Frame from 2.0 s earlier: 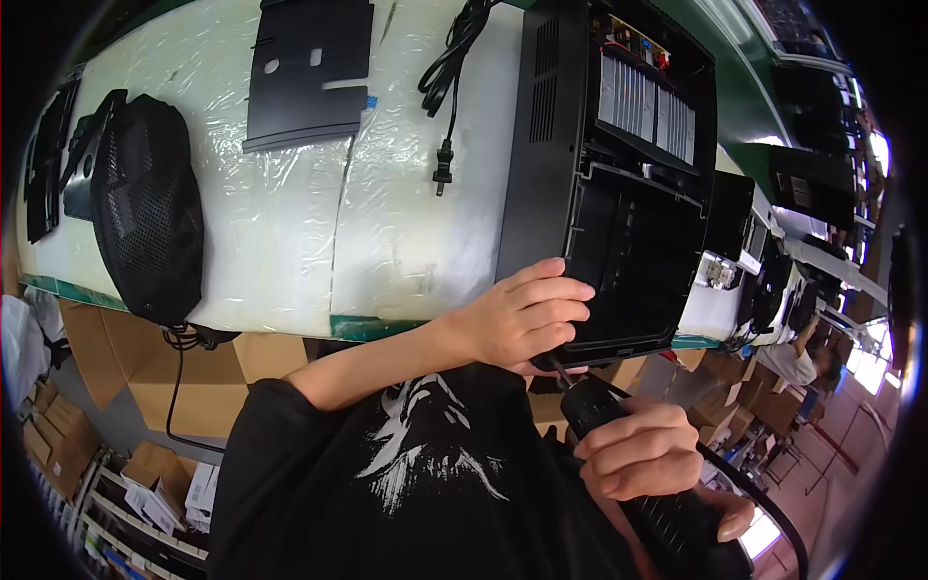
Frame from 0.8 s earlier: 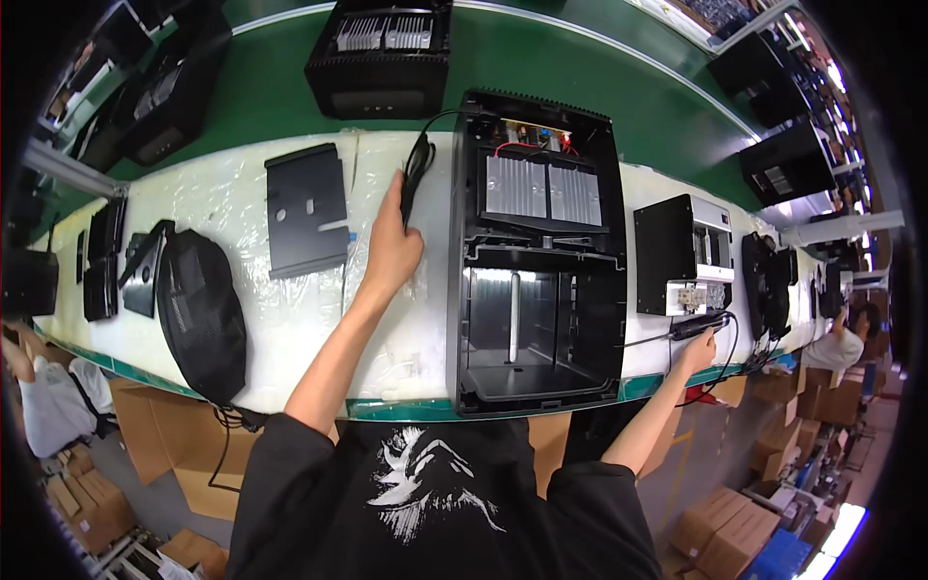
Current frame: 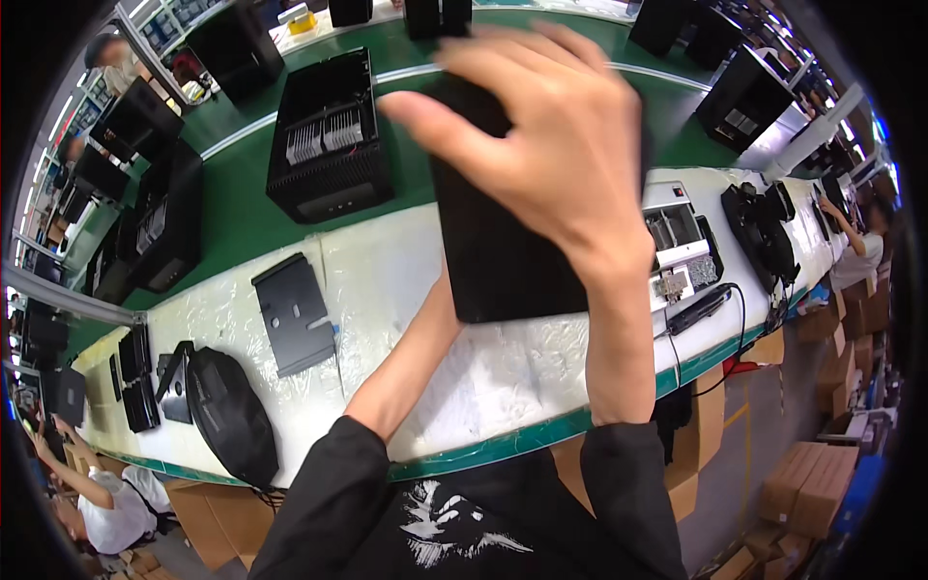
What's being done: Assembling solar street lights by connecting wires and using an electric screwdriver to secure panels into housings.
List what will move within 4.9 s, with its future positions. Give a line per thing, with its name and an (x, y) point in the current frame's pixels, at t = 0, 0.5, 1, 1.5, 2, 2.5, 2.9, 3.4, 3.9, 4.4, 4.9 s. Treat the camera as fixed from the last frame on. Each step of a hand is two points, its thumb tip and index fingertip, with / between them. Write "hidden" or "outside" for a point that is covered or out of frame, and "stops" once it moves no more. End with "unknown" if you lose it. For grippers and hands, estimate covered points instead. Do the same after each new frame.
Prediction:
black housing with heat sinks: (534, 196) (465, 52) stops
black housing with heat sinks: (328, 138) (328, 138) (328, 138) (347, 123) (375, 243) (392, 329) (384, 332) (377, 324) (394, 314) stops
bundled black power cord: (424, 215) (485, 164) (538, 124) stops
bundled black power cord: hidden hidden hidden hidden hidden hidden (382, 215) (632, 399) (578, 431) (560, 404) (553, 403)
left hand: (483, 216)/(525, 213) (488, 75)/(520, 64) (431, 92)/(450, 96) (371, 171)/(362, 149) (421, 361)/(413, 340) (439, 468)/(453, 455) (432, 458)/(445, 448) (430, 421)/(443, 400) (481, 444)/(491, 422) (476, 429)/(476, 410) (476, 427)/(480, 412)
right hand: (423, 117)/(465, 64) (458, 377)/(459, 355) (464, 373)/(465, 354) (461, 367)/(460, 347) (523, 338)/(519, 316) (418, 266)/(417, 252) (413, 254)/(415, 210) (657, 395)/(644, 381) (606, 425)/(584, 430) (502, 422)/(522, 419) (513, 421)/(531, 416)

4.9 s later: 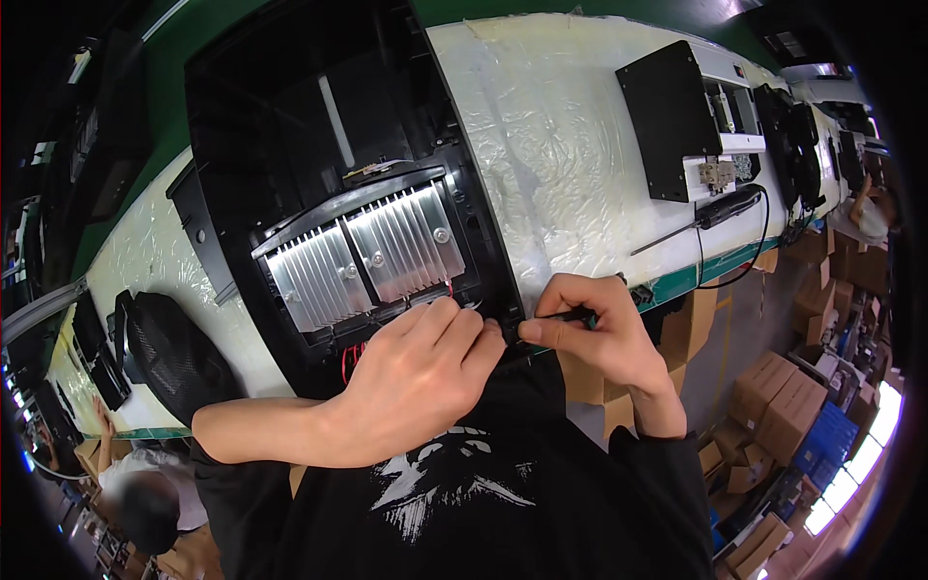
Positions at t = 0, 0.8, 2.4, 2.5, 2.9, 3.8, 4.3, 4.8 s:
black housing with heat sinks: (348, 188) (365, 196) (368, 248) (368, 248) (394, 231) (393, 233) (395, 229) (401, 225)
black slotted plastic panel: (200, 232) (200, 232) outside outside (374, 123) (374, 208) (384, 204) (400, 212)
left hand: (481, 351)/(486, 331) (254, 284)/(250, 258) (294, 287)/(250, 234) (294, 281)/(250, 222) (316, 269)/(276, 190) (315, 273)/(275, 190) (314, 276)/(276, 193) (318, 285)/(281, 205)
right hand: (529, 337)/(553, 331) (534, 312)/(548, 318) (651, 98)/(666, 49) (631, 95)/(654, 54) (504, 148)/(517, 107) (450, 197)/(441, 187) (467, 198)/(439, 182) (580, 212)/(553, 155)

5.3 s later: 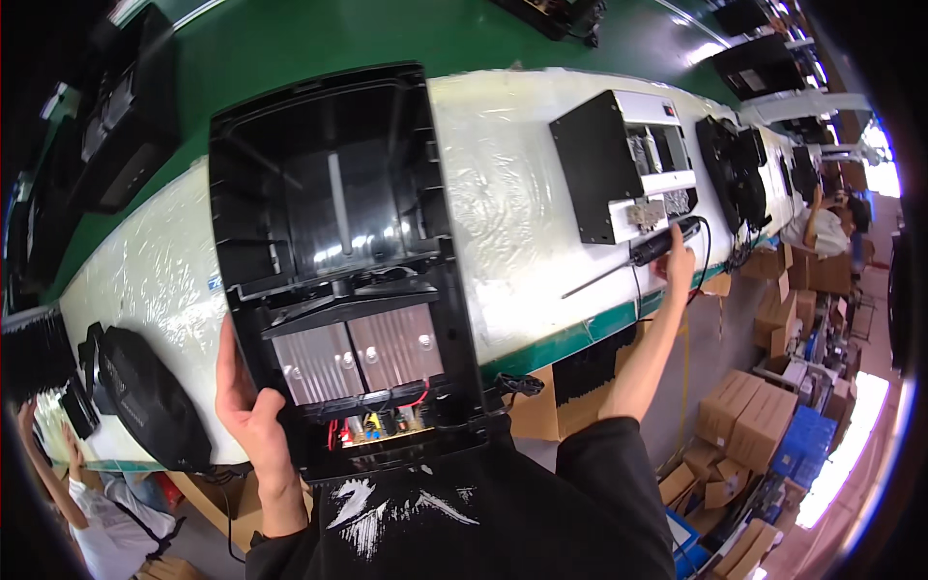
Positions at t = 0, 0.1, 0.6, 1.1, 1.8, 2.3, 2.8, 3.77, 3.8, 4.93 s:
black housing with heat sinks: (341, 278) (345, 275) (375, 250) (390, 234) (410, 244) (413, 252) (401, 251) (415, 250) (409, 248) (405, 243)
black electric screwdriver: (663, 242) (665, 240) (792, 351) (793, 299) (811, 382) (729, 503) (685, 483) (715, 501) (733, 506) (771, 166)
black slotted plastic panel: (341, 275) (340, 272) (362, 249) (378, 233) (402, 208) (398, 209) (388, 209) (404, 210) (399, 210) (394, 206)
left hand: (276, 397)/(232, 312) (276, 398)/(231, 317) (301, 386)/(245, 305) (303, 372)/(249, 287) (327, 346)/(288, 268) (332, 341)/(300, 270) (325, 347)/(293, 274) (331, 348)/(298, 275) (328, 349)/(293, 277) (322, 352)/(284, 279)
right hand: (674, 230)/(674, 251) (667, 221)/(672, 243) (826, 403)/(814, 350) (832, 372)/(808, 288) (860, 427)/(853, 381) outside/(729, 549) outside/(795, 470) outside/(721, 499) outside/(749, 514) (812, 118)/(789, 108)

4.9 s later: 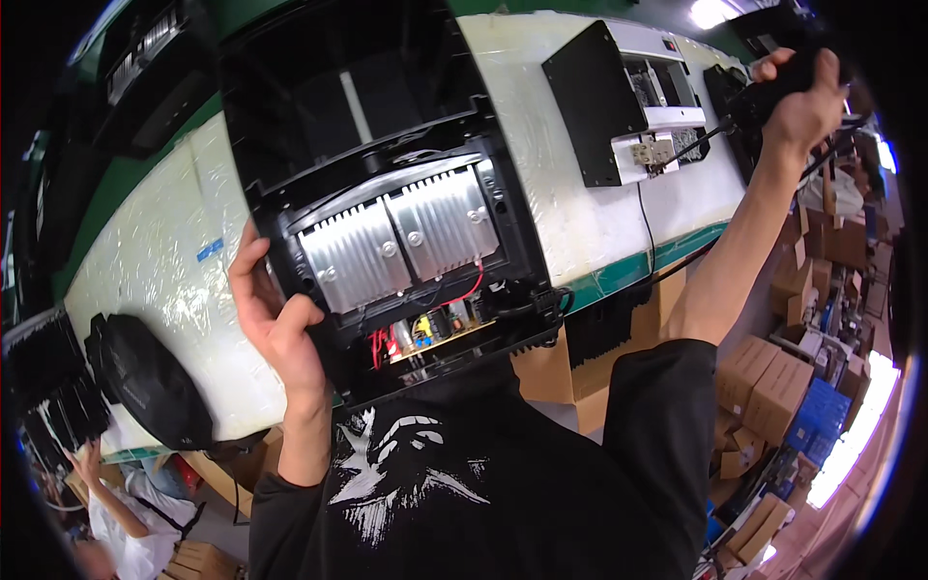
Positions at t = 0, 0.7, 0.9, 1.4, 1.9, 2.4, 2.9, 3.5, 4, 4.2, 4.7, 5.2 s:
black housing with heat sinks: (384, 186) (356, 208) (388, 193) (349, 209) (347, 210) (332, 209) (330, 207) (372, 221) (357, 243) stops
black electric screwdriver: (780, 87) (765, 542) outside (410, 543) (443, 524) (378, 525) (346, 535) (797, 493) (815, 291) (819, 283) (780, 71) (884, 358)
black slotted plastic panel: (371, 149) (338, 163) (372, 148) (332, 166) (329, 167) (319, 170) (319, 172) (361, 190) (352, 240) (350, 245) (353, 231) (356, 230)
left hand: (308, 309)/(265, 237) (328, 290)/(292, 225) (328, 286)/(291, 226) (324, 283)/(297, 237) (326, 281)/(297, 235) (335, 278)/(301, 242) (333, 275)/(281, 225) (299, 324)/(264, 226) (276, 365)/(235, 269) (277, 366)/(236, 271) (274, 359)/(237, 268) (281, 361)/(248, 258)

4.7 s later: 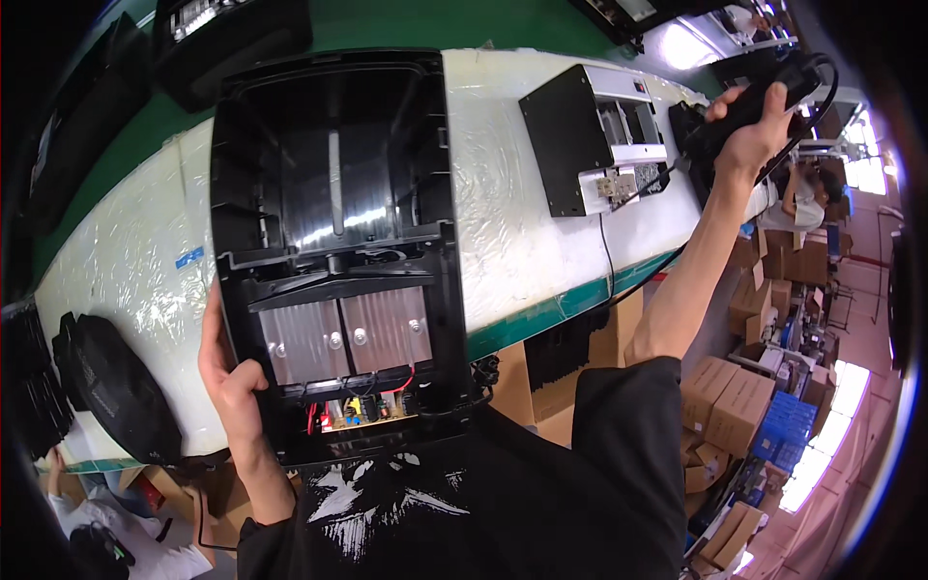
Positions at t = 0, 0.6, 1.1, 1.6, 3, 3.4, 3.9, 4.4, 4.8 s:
black housing with heat sinks: (341, 261) (345, 262) (346, 261) (347, 265) (329, 256) (348, 248) (388, 280) (371, 310) (363, 319)
black electric screwdriver: (744, 112) (837, 350) (725, 240) (611, 228) (774, 424) (775, 331) (782, 196) (824, 257) (837, 240)
black slotted plastic panel: (336, 249) (343, 249) (341, 251) (344, 253) (333, 241) (349, 226) (381, 284) (398, 298) (407, 295)
left hand: (254, 373)/(219, 279) (264, 375)/(233, 269) (264, 373)/(235, 272) (261, 376)/(235, 275) (205, 325)/(225, 210) (210, 194)/(285, 134) (266, 198)/(331, 164) (293, 225)/(349, 191) (295, 226)/(339, 190)

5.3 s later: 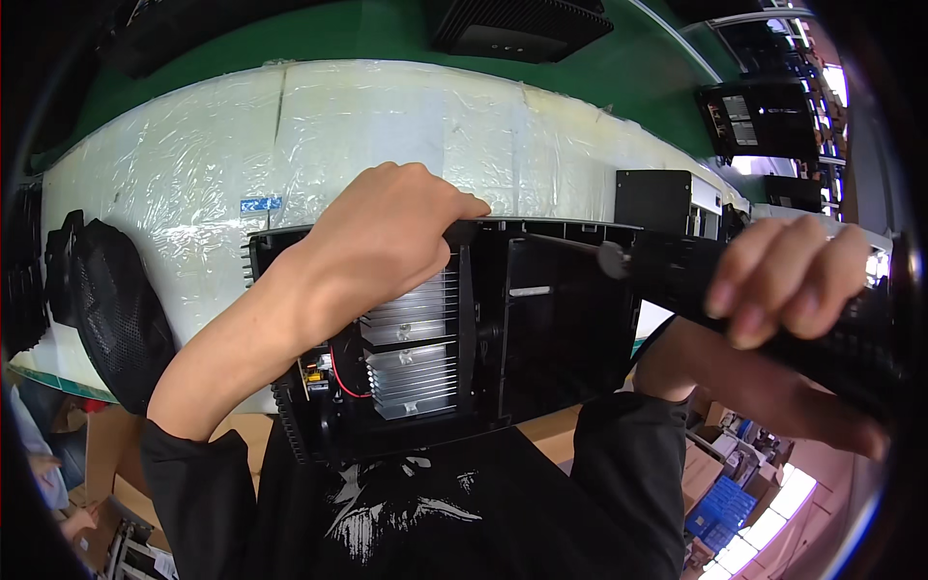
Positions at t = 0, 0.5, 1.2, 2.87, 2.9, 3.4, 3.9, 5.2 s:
black housing with heat sinks: (461, 333) (458, 333) (447, 322) (473, 233) (470, 234) (457, 243) (463, 257) (458, 269)
black electric screwdriver: (768, 297) (726, 290) (693, 263) (758, 401) (757, 398) (770, 261) (725, 517) (684, 476)
black slotted plastic panel: (506, 322) (509, 320) (507, 315) (462, 230) (458, 234) (447, 244) (454, 243) (462, 245)
left hand: (424, 232)/(473, 205) (418, 230)/(468, 207) (446, 234)/(474, 215) (435, 43)/(461, 42) (436, 43)/(463, 42) (462, 41)/(499, 31) (518, 62)/(528, 57) (513, 53)/(526, 47)
right hand: (830, 505)/(808, 329) (781, 504)/(722, 284) (773, 481)/(803, 179) (761, 450)/(765, 378) (764, 448)/(766, 377) (820, 247)/(792, 231) (758, 515)/(765, 490) (677, 533)/(675, 466)

